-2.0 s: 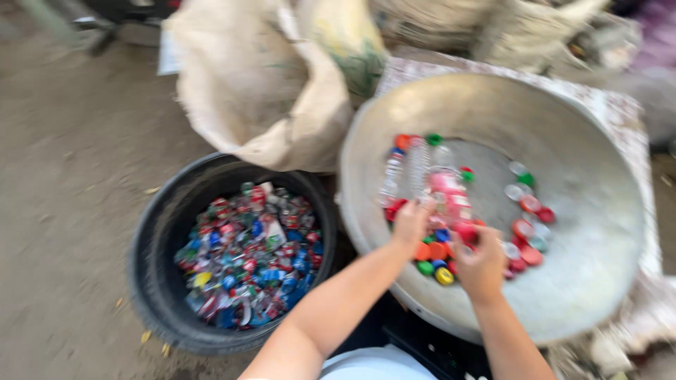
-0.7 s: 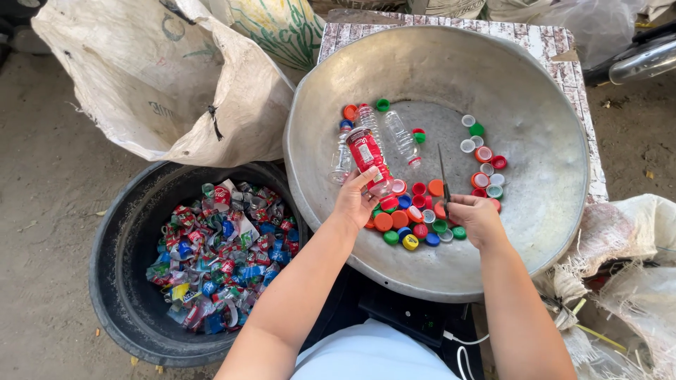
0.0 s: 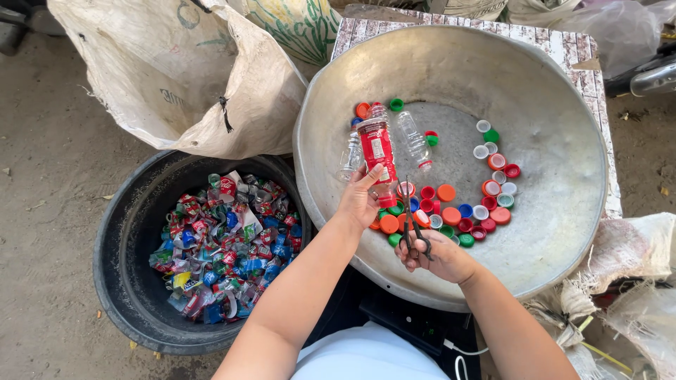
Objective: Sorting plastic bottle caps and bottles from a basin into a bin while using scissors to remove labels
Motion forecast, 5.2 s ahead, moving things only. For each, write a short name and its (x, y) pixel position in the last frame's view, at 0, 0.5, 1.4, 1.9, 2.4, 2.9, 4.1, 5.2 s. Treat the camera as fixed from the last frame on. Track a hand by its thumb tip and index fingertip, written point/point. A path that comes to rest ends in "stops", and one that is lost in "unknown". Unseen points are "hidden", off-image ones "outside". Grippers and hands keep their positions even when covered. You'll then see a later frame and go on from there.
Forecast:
clear plastic C2 drink bottle: (378, 157) (382, 154) (377, 155) (380, 151) (381, 150) (389, 168) (384, 164) (385, 155)
red C2 bottle label: (377, 152) (381, 149) (376, 148) (380, 146) (381, 146) (389, 162) (384, 158) (386, 151)
left hand: (381, 164)/(372, 160) (382, 168)/(371, 159) (382, 165)/(376, 158) (379, 168)/(371, 154) (384, 170)/(369, 153) (394, 180)/(380, 167) (383, 173)/(377, 167) (385, 171)/(373, 153)
right hand: (418, 238)/(405, 247) (420, 240)/(407, 252) (415, 245)/(407, 254) (420, 239)/(408, 251) (417, 240)/(408, 249) (415, 231)/(411, 237) (407, 251)/(414, 255) (434, 233)/(419, 249)

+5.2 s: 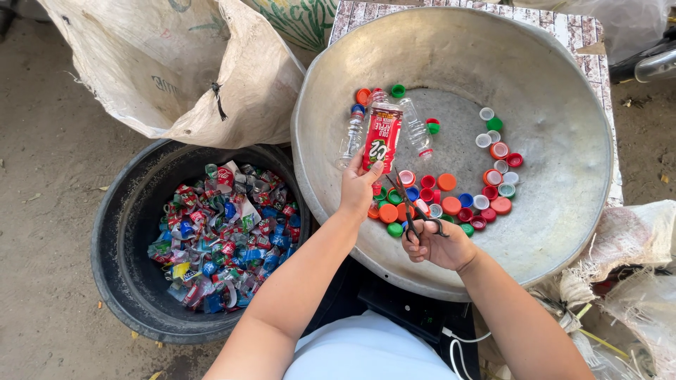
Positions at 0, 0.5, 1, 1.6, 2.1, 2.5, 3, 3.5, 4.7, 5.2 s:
clear plastic C2 drink bottle: (380, 145) (372, 150) (376, 148) (377, 147) (382, 150) (381, 148) (385, 147) (385, 148) (364, 141) (403, 145)
red C2 bottle label: (381, 140) (371, 144) (375, 142) (376, 141) (381, 143) (379, 141) (384, 141) (384, 141) (363, 138) (402, 139)
black-handled scissors: (409, 205) (399, 210) (401, 210) (402, 207) (404, 208) (406, 207) (405, 208) (406, 207) (438, 196) (423, 203)
red bottle cap: (375, 188) (380, 191) (385, 190) (387, 191) (391, 193) (386, 192) (390, 192) (389, 192) (379, 181) (403, 190)
left hand: (380, 161)/(368, 143) (375, 161)/(368, 153) (379, 158)/(371, 152) (383, 159)/(371, 150) (388, 160)/(379, 151) (384, 163)/(373, 148) (389, 162)/(381, 149) (388, 164)/(378, 148) (370, 154)/(359, 147) (403, 158)/(396, 149)
right hand: (429, 223)/(415, 240) (399, 232)/(399, 236) (398, 230)/(403, 235) (406, 226)/(404, 236) (409, 227)/(403, 236) (411, 228)/(412, 238) (408, 229)/(405, 236) (411, 229)/(411, 239) (442, 223)/(442, 222) (441, 211)/(447, 210)

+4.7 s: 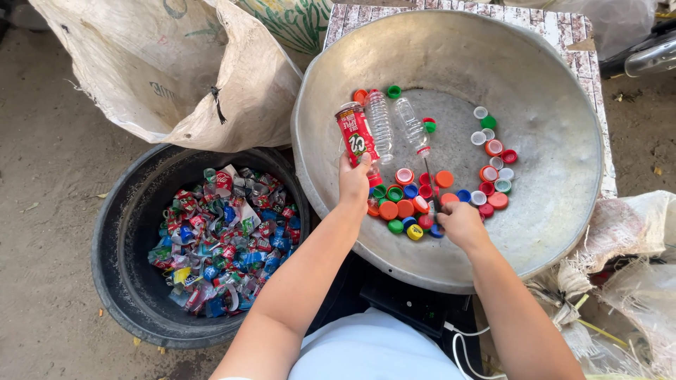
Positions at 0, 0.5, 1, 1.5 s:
clear plastic C2 drink bottle: (358, 140) (396, 142) (388, 145) (394, 150)
red C2 bottle label: (357, 137) (395, 137) (387, 137) (394, 143)
black-handled scissors: (433, 192) (419, 200) hidden hidden
red bottle cap: (374, 179) (398, 187) (392, 188) (393, 194)
left hand: (364, 153)/(353, 146) (397, 155)/(390, 146) (389, 156)/(381, 149) (395, 161)/(389, 152)
right hand: (438, 219)/(438, 218) (437, 207)/(443, 206) (433, 204)/(438, 205) (423, 178)/(424, 170)

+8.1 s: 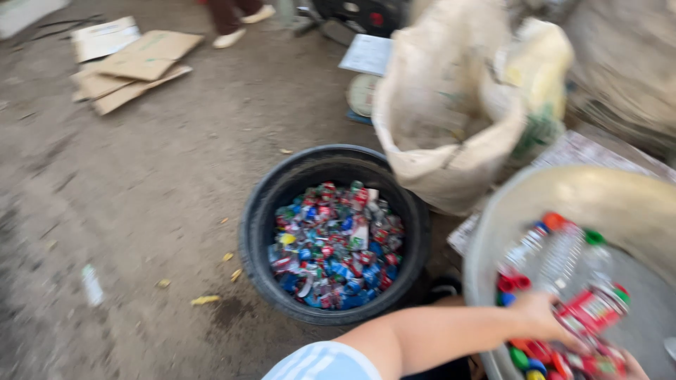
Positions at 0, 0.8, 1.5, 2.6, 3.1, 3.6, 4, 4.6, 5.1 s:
clear plastic C2 drink bottle: (587, 315) (537, 328) (528, 328) (528, 330) (530, 331) stops
red C2 bottle label: (591, 317) (559, 337) (559, 341) (565, 349) (566, 352) (574, 354) (574, 352) (572, 359) (575, 365)
red bottle cap: hidden (505, 359) (488, 347) (492, 356) (499, 360) (491, 351) (498, 354) (495, 348) (495, 349)
left hand: (580, 352)/(557, 321) (539, 345)/(533, 321) (534, 336)/(520, 314) (535, 337)/(525, 325) (547, 350)/(523, 314) (543, 329)/(528, 323) (551, 345)/(526, 317) (552, 341)/(532, 324) (549, 339)/(533, 322)
right hand: (587, 353)/(590, 338) (567, 346)/(576, 360) (566, 345)/(577, 360) (580, 348)/(585, 365) (547, 345)/(566, 349) (590, 352)/(598, 367) (544, 356)/(565, 355) (576, 348)/(591, 351) (581, 351)/(593, 364)

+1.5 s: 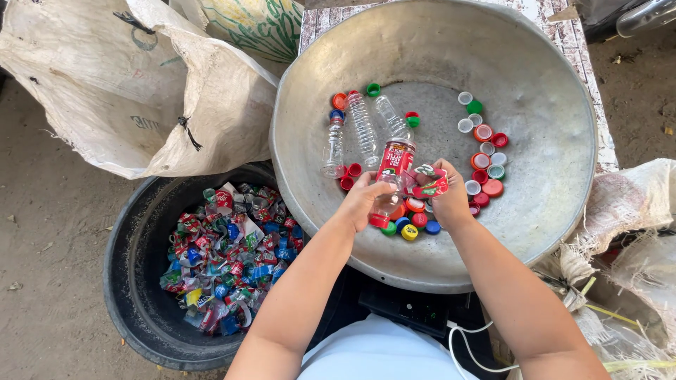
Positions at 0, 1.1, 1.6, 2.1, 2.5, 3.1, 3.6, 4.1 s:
red C2 bottle label: (412, 173) (419, 175) (417, 179) (424, 175) (423, 174) (423, 181) (427, 184) (429, 179)
right hand: (416, 173)/(429, 177) (425, 167)/(436, 174) (400, 189)/(414, 179) (429, 166)/(440, 171) (409, 194)/(419, 181) (418, 173)/(429, 164) (421, 172)/(434, 174) (416, 178)/(425, 174)

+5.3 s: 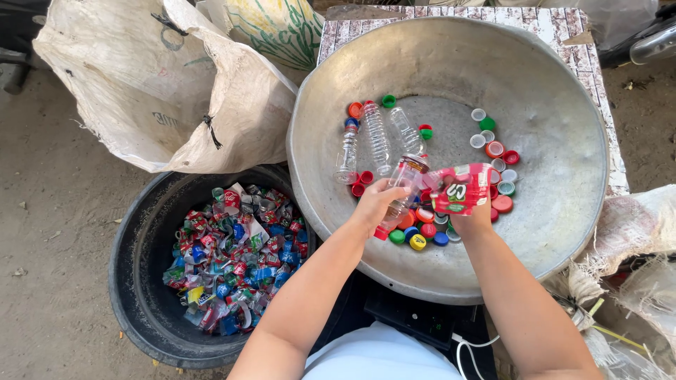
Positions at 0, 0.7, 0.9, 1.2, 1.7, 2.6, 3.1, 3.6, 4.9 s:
clear plastic C2 drink bottle: (399, 193) (391, 193) (383, 191) (383, 197) (394, 203) (401, 175) (397, 146) (280, 229) outside
red C2 bottle label: (458, 189) (480, 182) (464, 179) (458, 186) (440, 190) (246, 192) hidden hidden hidden
red bottle cap: (380, 232) (378, 233) (377, 232) (376, 236) (392, 238) (407, 206) (418, 185) (316, 218) (196, 330)
left hand: (410, 191)/(404, 185) (395, 183)/(395, 189) (396, 192)/(381, 183) (412, 209)/(382, 189) (411, 182)/(387, 151) (249, 202)/(241, 195) (208, 247)/(181, 224) (291, 256)/(246, 209) outside
right hand: (453, 172)/(462, 173) (494, 179)/(502, 182) (484, 186)/(490, 176) (477, 176)/(483, 171) (445, 176)/(450, 171) (409, 224)/(392, 219) (420, 187)/(409, 172) (314, 233)/(316, 206) (215, 337)/(186, 351)

